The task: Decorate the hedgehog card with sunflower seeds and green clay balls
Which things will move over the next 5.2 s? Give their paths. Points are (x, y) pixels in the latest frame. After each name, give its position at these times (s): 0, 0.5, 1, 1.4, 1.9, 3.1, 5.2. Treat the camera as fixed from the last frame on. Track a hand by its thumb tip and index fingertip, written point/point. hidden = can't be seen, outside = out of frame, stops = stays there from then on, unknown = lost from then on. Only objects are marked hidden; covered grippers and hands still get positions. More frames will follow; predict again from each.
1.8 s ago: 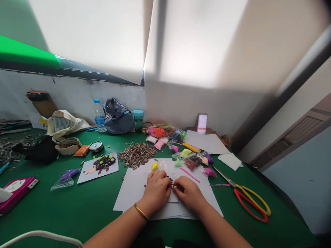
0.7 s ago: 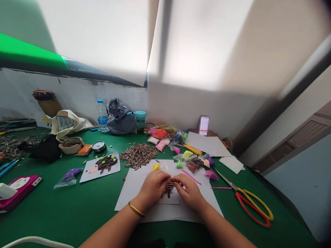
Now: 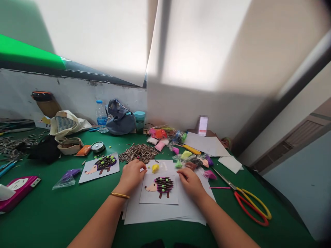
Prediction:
hedgehog card with seeds and green clay balls: (160, 189) (160, 189) (159, 197) (122, 208) (95, 195) (91, 195) (91, 195)
white sheet of paper: (173, 210) (173, 210) (173, 210) (173, 210) (173, 210) (167, 192) (209, 224)
left hand: (145, 170)/(145, 170) (147, 176)/(147, 177) (143, 181)/(144, 183) (112, 188)/(112, 192) (85, 178)/(86, 176) (171, 216)/(171, 214) (166, 175)/(166, 165)
right hand: (181, 174)/(177, 173) (175, 177)/(173, 180) (175, 179)/(172, 182) (175, 180)/(171, 182) (175, 181)/(171, 182) (182, 172)/(175, 168) (223, 159)/(219, 162)

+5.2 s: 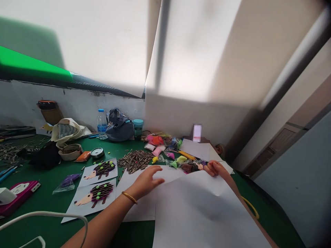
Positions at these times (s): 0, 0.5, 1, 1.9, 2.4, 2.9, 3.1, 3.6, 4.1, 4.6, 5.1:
white sheet of paper: (194, 210) (176, 173) (166, 188) (167, 166) (165, 169) (167, 171) (171, 179) (173, 191) stops
left hand: (163, 179)/(163, 169) (162, 160)/(161, 160) (152, 168)/(154, 167) (156, 169)/(154, 162) (155, 169)/(154, 166) (154, 167)/(154, 167) (158, 172)/(158, 172) (160, 177)/(159, 178) stops
right hand: (212, 162)/(209, 165) (201, 160)/(185, 167) (190, 171)/(188, 159) (178, 170)/(178, 169) (184, 168)/(181, 164) (184, 169)/(183, 160) (182, 171)/(180, 161) (178, 179)/(178, 181) stops

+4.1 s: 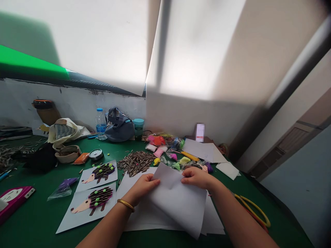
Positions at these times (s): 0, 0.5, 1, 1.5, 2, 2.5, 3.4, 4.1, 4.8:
white sheet of paper: (177, 198) (177, 197) (177, 197) (177, 197) (175, 182) (173, 179) (172, 180) (172, 183) (170, 190)
left hand: (162, 181)/(162, 183) (163, 181)/(162, 183) (162, 181)/(162, 183) (162, 181)/(161, 184) (147, 165)/(157, 163) (170, 179)/(168, 174) (160, 172)/(163, 175) (157, 170)/(156, 171) (154, 168)/(153, 167)
right hand: (181, 182)/(183, 184) (181, 182)/(183, 184) (181, 183)/(182, 185) (181, 183)/(183, 186) (184, 172)/(184, 175) (183, 175)/(181, 177) (183, 177)/(178, 179) (182, 180)/(179, 182) (181, 183)/(179, 184)

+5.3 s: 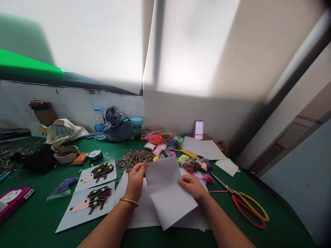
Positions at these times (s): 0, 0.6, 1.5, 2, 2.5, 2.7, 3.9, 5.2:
white sheet of paper: (169, 191) (172, 176) (178, 168) (171, 180) (173, 178) (170, 177) (169, 212) (176, 199)
left hand: (147, 163)/(148, 167) (163, 178)/(162, 181) (165, 180)/(161, 187) (161, 173)/(163, 175) (163, 178)/(163, 181) (160, 172)/(163, 176) (165, 185)/(167, 189) (160, 177)/(162, 182)
right hand: (179, 181)/(177, 183) (183, 174)/(180, 174) (189, 169)/(185, 168) (182, 175)/(180, 177) (184, 173)/(181, 174) (182, 176)/(179, 175) (176, 183)/(176, 188) (190, 176)/(186, 180)

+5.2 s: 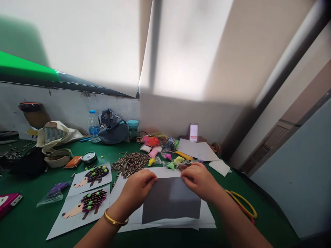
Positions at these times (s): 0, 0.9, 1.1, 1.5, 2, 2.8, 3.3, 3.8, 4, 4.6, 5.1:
white sheet of paper: (171, 199) (168, 195) (167, 199) (166, 212) (164, 210) (163, 210) (159, 203) (158, 202) (157, 202) stops
yellow utility knife: (184, 156) (184, 156) (184, 156) (184, 156) (182, 154) (190, 153) (196, 188) (188, 192) stops
left hand: (156, 179)/(157, 183) (150, 175)/(151, 180) (143, 168)/(145, 171) (171, 207)/(175, 191) (169, 204)/(170, 189) (169, 210)/(174, 193) outside/(185, 212) (176, 242)/(182, 213) (174, 242)/(179, 215) (171, 242)/(175, 212) (172, 237)/(172, 225)
right hand: (185, 177)/(181, 181) (188, 179)/(183, 180) (187, 183)/(183, 185) (183, 195)/(179, 196) (186, 155)/(185, 156) (196, 157)/(193, 157) (194, 196)/(192, 187) (188, 199)/(186, 193) (189, 197)/(186, 189) stops

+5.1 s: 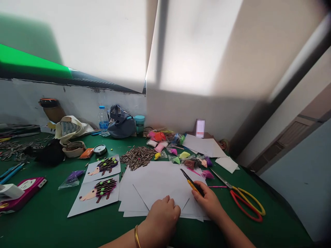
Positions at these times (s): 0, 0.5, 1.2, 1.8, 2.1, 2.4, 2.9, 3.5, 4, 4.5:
yellow utility knife: (193, 183) (193, 185) (204, 189) (206, 212) (205, 209) (204, 209) (205, 207) (204, 206) (204, 206) (204, 203)
left hand: (176, 225)/(177, 214) (174, 225)/(177, 215) (169, 198)/(168, 203) (173, 205)/(170, 209) (185, 216)/(175, 208) (186, 203)/(185, 190) unknown
right hand: (193, 190)/(192, 183) (194, 191)/(192, 183) (207, 191)/(202, 182) (209, 219)/(198, 208) (209, 217)/(199, 205) (207, 215)/(198, 203) (209, 214)/(200, 202) (210, 212)/(200, 200) (209, 211)/(200, 200) (209, 208)/(199, 198)

